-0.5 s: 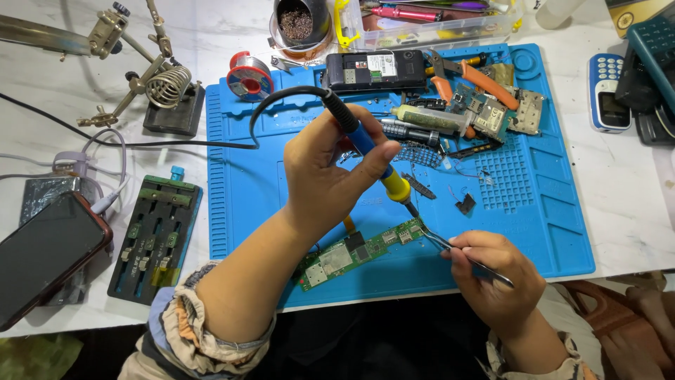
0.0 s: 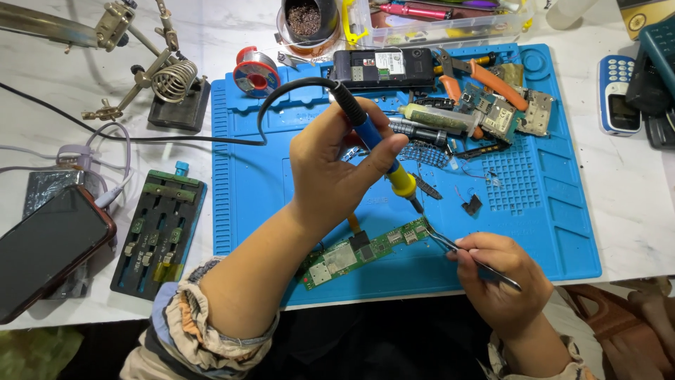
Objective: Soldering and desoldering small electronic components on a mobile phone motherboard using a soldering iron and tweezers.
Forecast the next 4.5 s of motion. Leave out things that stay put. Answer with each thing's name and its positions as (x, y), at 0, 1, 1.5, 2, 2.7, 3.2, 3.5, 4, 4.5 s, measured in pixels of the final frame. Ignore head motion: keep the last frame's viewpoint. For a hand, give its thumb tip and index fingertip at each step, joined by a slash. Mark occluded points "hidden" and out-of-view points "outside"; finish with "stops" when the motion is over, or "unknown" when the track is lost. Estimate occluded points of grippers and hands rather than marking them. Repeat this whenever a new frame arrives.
blue and yellow soldering iron: (381, 150) (383, 154) (387, 156) (380, 151) (363, 144) (340, 133) (340, 136) (352, 140) (352, 138)
curved metal tweezers: (475, 261) (474, 260) (475, 261) (475, 261) (465, 270) (456, 275) (466, 277) (458, 261) (454, 255)
left hand: (402, 142)/(385, 128) (404, 145)/(385, 133) (408, 147)/(391, 136) (401, 141)/(382, 128) (372, 119)/(361, 108) (351, 114)/(346, 98) (356, 125)/(357, 118) (372, 134)/(365, 123) (373, 125)/(366, 119)
right hand: (460, 257)/(470, 256) (460, 256)/(469, 256) (460, 255)/(470, 257) (460, 256)/(470, 257) (449, 266)/(464, 268) (447, 270)/(456, 269) (464, 276)/(483, 275) (449, 252)/(476, 263) (443, 245)/(468, 254)

